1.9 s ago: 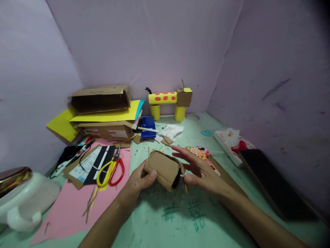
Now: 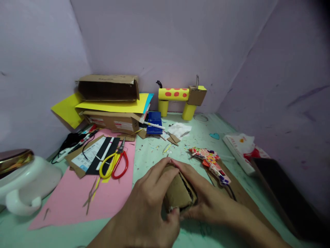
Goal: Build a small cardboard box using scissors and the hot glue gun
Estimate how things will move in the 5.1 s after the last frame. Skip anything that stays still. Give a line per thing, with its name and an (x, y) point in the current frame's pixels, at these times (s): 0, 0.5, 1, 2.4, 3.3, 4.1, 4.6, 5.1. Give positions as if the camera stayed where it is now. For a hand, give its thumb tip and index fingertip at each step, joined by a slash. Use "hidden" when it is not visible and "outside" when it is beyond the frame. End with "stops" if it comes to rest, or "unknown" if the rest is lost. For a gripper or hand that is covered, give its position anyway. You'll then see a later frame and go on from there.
small brown cardboard box: (180, 192) (180, 187) (178, 184) (180, 177) (178, 178) (177, 179) (176, 182) (174, 183)
left hand: (168, 211)/(182, 170) (176, 198)/(182, 164) (173, 199)/(169, 152) (171, 171)/(156, 154) (174, 172)/(166, 162) (176, 176)/(159, 157) (178, 184)/(162, 157) (177, 186)/(170, 165)
right hand: (178, 224)/(172, 161) (178, 217)/(176, 159) (181, 220)/(173, 158) (179, 197)/(179, 153) (179, 204)/(178, 158) (186, 209)/(178, 165) (185, 211)/(175, 171) (185, 208)/(173, 174)

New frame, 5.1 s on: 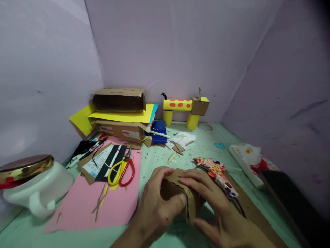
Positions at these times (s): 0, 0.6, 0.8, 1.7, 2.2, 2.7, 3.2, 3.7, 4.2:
small brown cardboard box: (180, 192) (181, 193) (181, 192) (185, 178) (188, 179) (191, 178) (192, 180) (182, 185) (179, 178)
left hand: (183, 195)/(176, 173) (180, 188)/(171, 172) (177, 180)/(171, 172) (178, 192)/(183, 168) (175, 191)/(181, 170) (175, 185)/(178, 165) (176, 188)/(173, 163) (168, 178)/(165, 161) (172, 189)/(159, 157)
right hand: (192, 218)/(180, 183) (192, 216)/(182, 181) (192, 214)/(184, 178) (194, 193)/(192, 171) (195, 194)/(191, 173) (191, 191)/(190, 166) (191, 195)/(191, 167) (184, 201)/(199, 159) (183, 207)/(187, 160)

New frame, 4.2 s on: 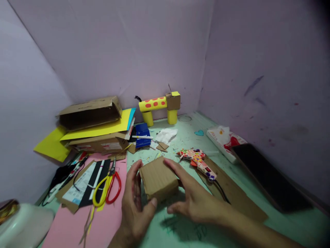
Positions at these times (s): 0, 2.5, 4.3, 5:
small brown cardboard box: (159, 180) (173, 189) (173, 188) (168, 167)
left hand: (153, 194)/(137, 165) (142, 182)/(145, 183) (117, 174)/(116, 191) (137, 179)/(130, 162)
right hand: (168, 207)/(164, 160) (190, 204)/(165, 168) (186, 194)/(164, 176) (176, 162)/(171, 160)

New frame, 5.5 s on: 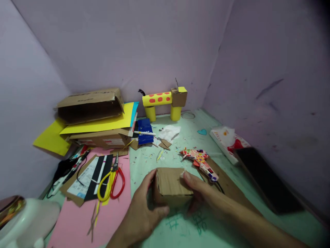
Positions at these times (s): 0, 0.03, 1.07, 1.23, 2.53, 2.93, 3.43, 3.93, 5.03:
small brown cardboard box: (173, 187) (173, 187) (165, 183) (166, 183) (164, 187) (168, 179) (170, 180) (167, 181) (172, 203)
left hand: (170, 207)/(156, 169) (170, 207)/(158, 171) (165, 198)/(152, 171) (162, 197)/(162, 181) (159, 202)/(143, 190) (163, 199)/(151, 173) (161, 194)/(152, 163) (164, 202)/(144, 160) (144, 172)/(150, 163)
right hand: (181, 171)/(167, 177) (183, 169)/(167, 177) (174, 198)/(166, 173) (175, 197)/(167, 174) (176, 203)/(171, 158) (178, 197)/(173, 157) (170, 199)/(171, 157) (174, 207)/(171, 157) (181, 198)/(166, 168)

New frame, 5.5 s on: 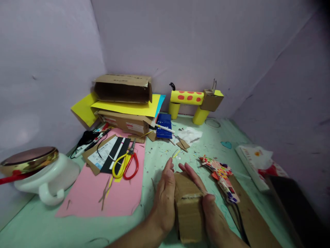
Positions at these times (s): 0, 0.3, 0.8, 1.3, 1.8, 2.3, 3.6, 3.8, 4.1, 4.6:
small brown cardboard box: (189, 205) (190, 204) (195, 195) (175, 176) (173, 176) (174, 181) (173, 174) (170, 170) stops
floral patterned hot glue gun: (220, 172) (220, 172) (220, 172) (219, 170) (227, 158) (210, 173) (218, 165) (217, 166) (205, 175) (203, 176)
left hand: (169, 167)/(169, 160) (168, 164)/(168, 159) (192, 225)/(187, 165) (171, 188)/(166, 154) (169, 187)/(163, 152) (169, 191)/(167, 159) (169, 181)/(166, 156) (166, 177)/(162, 152) (164, 174)/(161, 151) (161, 176)/(169, 157)
right hand: (210, 194)/(180, 165) (206, 186)/(181, 165) (201, 163)/(178, 165) (221, 178)/(233, 189) (211, 178)/(214, 180) (193, 195)/(193, 172) (210, 182)/(209, 178) (215, 188)/(216, 185) (216, 193)/(211, 196) (214, 192)/(204, 178)

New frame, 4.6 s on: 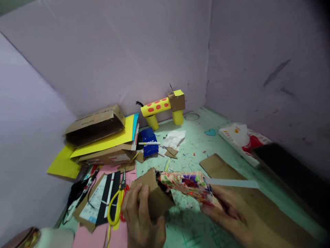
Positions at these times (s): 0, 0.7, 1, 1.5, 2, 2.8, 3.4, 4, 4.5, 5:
small brown cardboard box: (154, 194) (154, 194) (156, 194) (154, 194) (152, 192) (146, 191) (142, 191) (141, 191) (141, 191) hidden
floral patterned hot glue gun: (190, 186) (191, 187) (191, 187) (191, 188) (191, 189) (189, 194) (190, 195) (190, 195) (190, 194) hidden
left hand: (153, 203)/(145, 186) (155, 202)/(144, 185) (154, 203)/(145, 186) (155, 202)/(142, 186) (154, 200)/(138, 183) (151, 198)/(126, 183) (148, 197)/(120, 183) (148, 198)/(118, 184) (149, 198)/(119, 185) unknown
right hand: (199, 203)/(189, 189) (200, 205)/(183, 191) (199, 206)/(182, 192) (201, 207)/(182, 193) (200, 207)/(187, 196) (200, 210)/(187, 199) (201, 212)/(187, 200) (201, 210)/(193, 198) (202, 207)/(196, 196) unknown

